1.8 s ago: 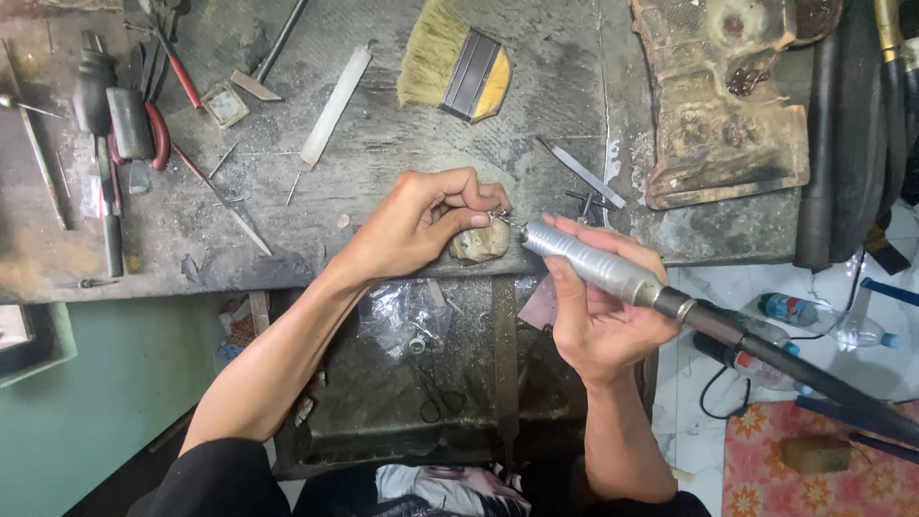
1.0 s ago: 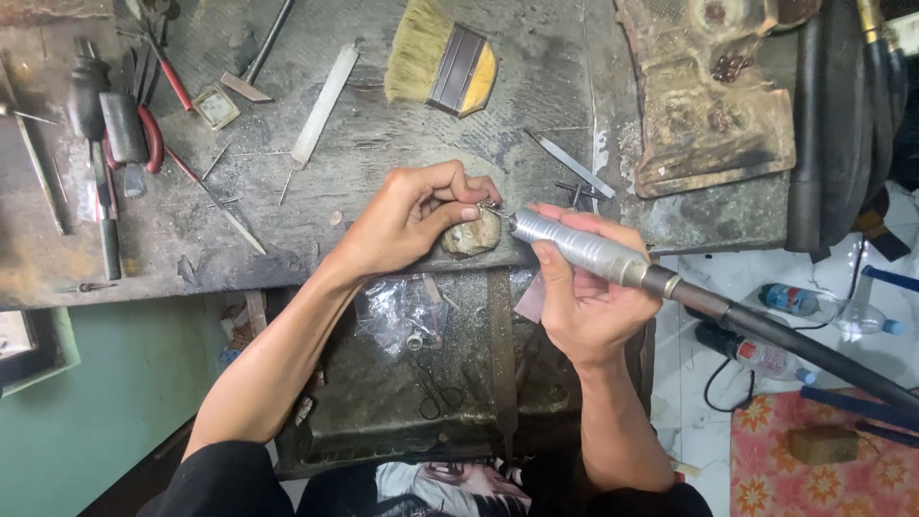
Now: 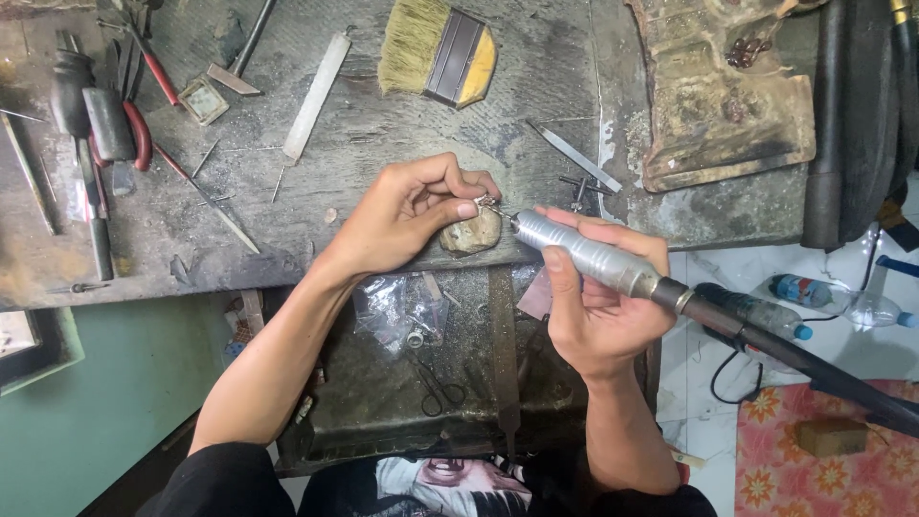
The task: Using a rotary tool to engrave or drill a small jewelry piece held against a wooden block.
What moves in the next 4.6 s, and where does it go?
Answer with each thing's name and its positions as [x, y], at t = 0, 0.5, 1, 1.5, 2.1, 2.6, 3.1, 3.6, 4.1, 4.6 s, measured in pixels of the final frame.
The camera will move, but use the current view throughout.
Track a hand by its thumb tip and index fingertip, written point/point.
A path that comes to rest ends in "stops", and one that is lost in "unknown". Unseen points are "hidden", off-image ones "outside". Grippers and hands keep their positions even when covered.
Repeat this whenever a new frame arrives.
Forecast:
silver rotary tool handpiece: [586, 254] [574, 260] [589, 265] [596, 261] [587, 250] [588, 251] [631, 270] [639, 264] [642, 262] [647, 260]
small silver ring: [485, 203] [484, 203] [482, 202] [481, 201] [481, 201] [482, 201] [475, 191] [466, 173] stops
left hand: [478, 209]/[478, 204] [479, 209]/[476, 209] [478, 209]/[475, 206] [475, 205]/[481, 197] [476, 206]/[479, 204] [477, 204]/[476, 201] [470, 201]/[473, 172] [454, 178]/[468, 149] stops
right hand: [547, 246]/[583, 231] [522, 246]/[560, 228] [533, 256]/[576, 242] [552, 248]/[589, 235] [535, 239]/[575, 224] [537, 239]/[575, 220] [594, 260]/[633, 245] [611, 257]/[665, 247] stops

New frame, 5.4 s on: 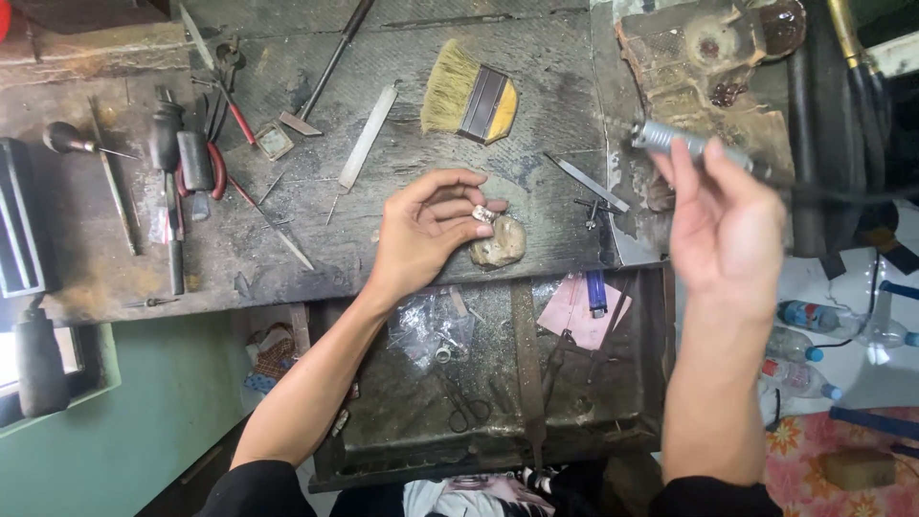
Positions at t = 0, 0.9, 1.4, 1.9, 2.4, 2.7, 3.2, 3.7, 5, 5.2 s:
silver rotary tool handpiece: [689, 148] [675, 111] stops
small silver ring: [484, 215] [441, 318] [454, 307] hidden hidden hidden [465, 367] [466, 365] [454, 348] [455, 351]
wide brush with yellow handle: [471, 99] [464, 94] [561, 190] [519, 308] [503, 337] [476, 383] [618, 160] [572, 229] [531, 256] [464, 222]
left hand: [493, 234]/[483, 185] [441, 320]/[423, 286] [460, 315]/[436, 281] [473, 317]/[456, 285] [469, 340]/[463, 320] [448, 349]/[463, 339] [473, 376]/[460, 378] [472, 375]/[460, 374] [461, 360]/[449, 322] [462, 362]/[450, 325]
right hand: [708, 148]/[705, 149] [459, 132]/[479, 59] [572, 196]/[604, 171] [538, 320]/[559, 301] [524, 348]/[535, 324] [485, 381]/[486, 344] [638, 164]/[668, 149] [626, 225]/[558, 223] [582, 281]/[554, 261] [496, 227]/[459, 229]

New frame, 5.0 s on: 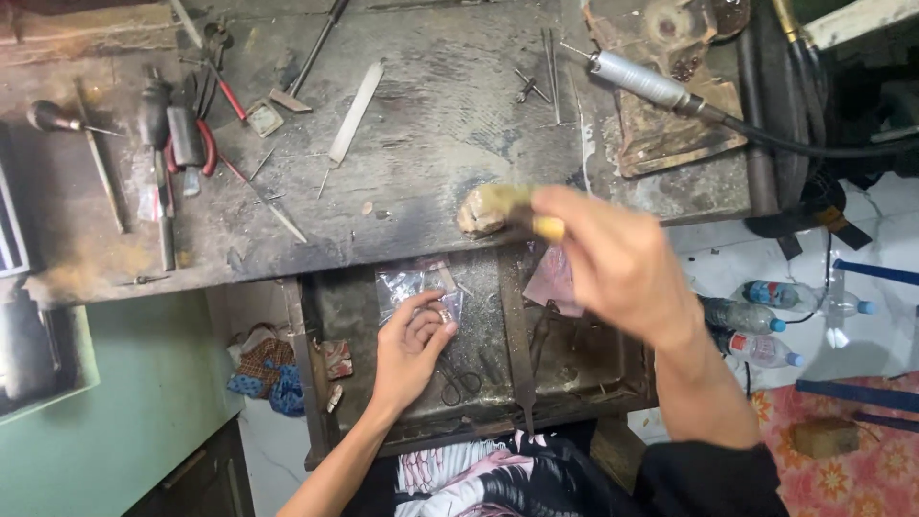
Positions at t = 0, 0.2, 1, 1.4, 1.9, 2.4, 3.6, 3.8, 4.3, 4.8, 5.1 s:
wide brush with yellow handle: [517, 211] [455, 180] [484, 210] [561, 195] [469, 258] [471, 150] [410, 216] [412, 221] [455, 263] [500, 295] [518, 299]
left hand: [453, 327]/[440, 292] [454, 328]/[441, 293] [456, 328]/[444, 296] [455, 326]/[445, 295] [456, 327]/[444, 297] [445, 324]/[435, 297] [450, 326]/[437, 295] [449, 324]/[437, 295] [441, 319]/[435, 298] [417, 310]/[434, 309] [450, 326]/[452, 304]
right hand: [564, 229]/[538, 211] [485, 181]/[450, 184] [505, 242]/[477, 234] [581, 216]/[543, 206] [505, 269]/[460, 267] [481, 162]/[465, 150] [451, 243]/[385, 198] [438, 238]/[374, 205] [465, 285]/[431, 271] [503, 313]/[514, 287] [527, 315]/[541, 293]

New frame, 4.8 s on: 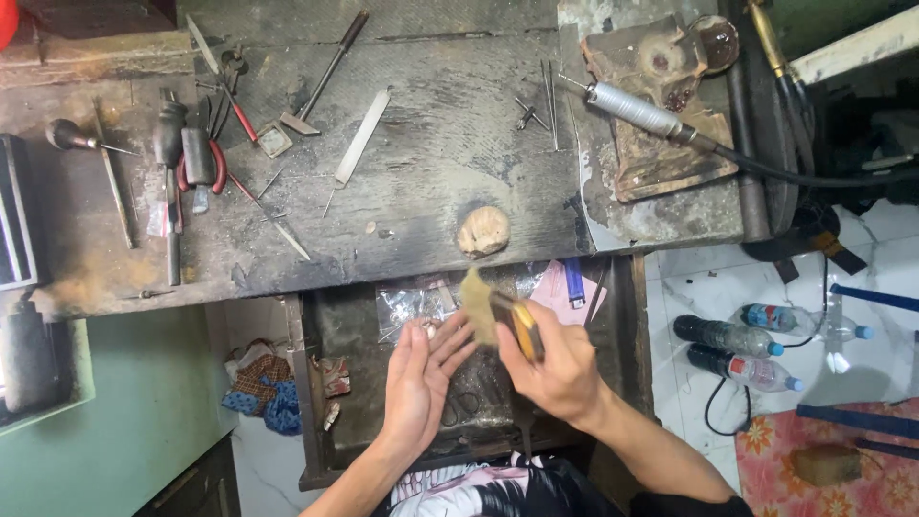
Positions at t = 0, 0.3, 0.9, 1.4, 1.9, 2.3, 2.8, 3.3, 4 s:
silver rotary tool handpiece: [633, 111] [633, 111] [633, 111] [637, 106] [634, 107] [661, 214] [690, 270] [630, 223] [591, 237]
small silver ring: [429, 329] [447, 329] [470, 238] [482, 200] [483, 209] [482, 212] [483, 217] [481, 195] [496, 202]
wide brush with yellow handle: [500, 314] [517, 319] [473, 129] [456, 98] stops
left hand: [418, 328]/[434, 327] [451, 345]/[452, 322] [469, 253]/[467, 219] [484, 216]/[480, 182] [485, 224]/[483, 197] [484, 226]/[483, 197] [486, 229]/[484, 203] [484, 203]/[481, 169] [490, 208]/[491, 207]
right hand: [503, 332]/[514, 308] [526, 334]/[540, 314] [479, 138]/[491, 84] [634, 91]/[644, 87] [617, 108]/[624, 94] [668, 192]/[675, 185] [670, 267]/[709, 264] [593, 218]/[633, 204] [568, 231]/[606, 226]

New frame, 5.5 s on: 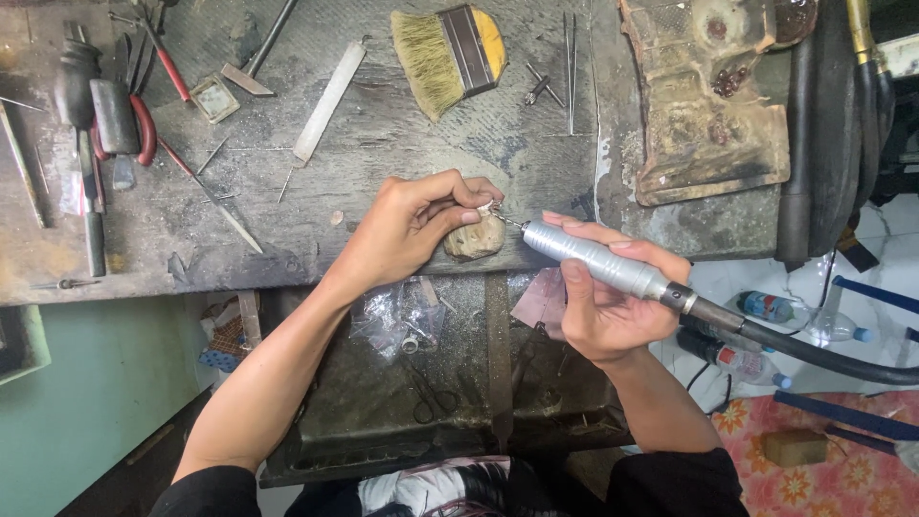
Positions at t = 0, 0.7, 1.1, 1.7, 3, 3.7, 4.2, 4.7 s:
left hand: [478, 215]/[480, 215] [483, 215]/[479, 217] [480, 217]/[479, 220] [481, 218]/[478, 217] [480, 209]/[494, 197] [480, 214]/[498, 188] [478, 220]/[478, 176] [478, 219]/[477, 178]
right hand: [563, 254]/[613, 250] [548, 241]/[598, 228] [540, 242]/[592, 232] [541, 248]/[588, 235] [570, 260]/[619, 252] [556, 253]/[606, 248] [571, 257]/[618, 252] [569, 254]/[614, 249]

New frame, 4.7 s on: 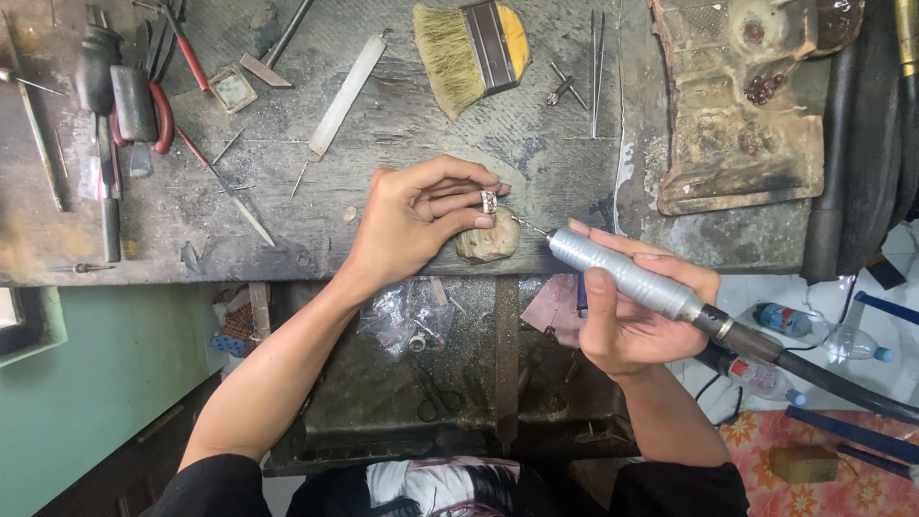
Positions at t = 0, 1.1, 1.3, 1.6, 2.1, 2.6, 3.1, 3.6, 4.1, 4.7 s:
silver rotary tool handpiece: [626, 276] [617, 270] [613, 265] [609, 262] [600, 249] [602, 253] [648, 283] [623, 279] [607, 278] [591, 281]
left hand: [492, 221]/[494, 179] [493, 210]/[503, 206] [496, 214]/[501, 210] [494, 214]/[491, 214] [488, 214]/[480, 217] [492, 214]/[479, 217] [494, 210]/[479, 219] [496, 217]/[490, 214] [495, 219]/[483, 223] [490, 218]/[484, 219]
right hand: [585, 264]/[633, 261] [574, 253]/[627, 248] [560, 254]/[614, 247] [555, 253]/[611, 244] [550, 236]/[603, 227] [554, 240]/[602, 234] [606, 264]/[669, 267] [588, 271]/[637, 267] [574, 273]/[621, 265] [548, 268]/[591, 263]

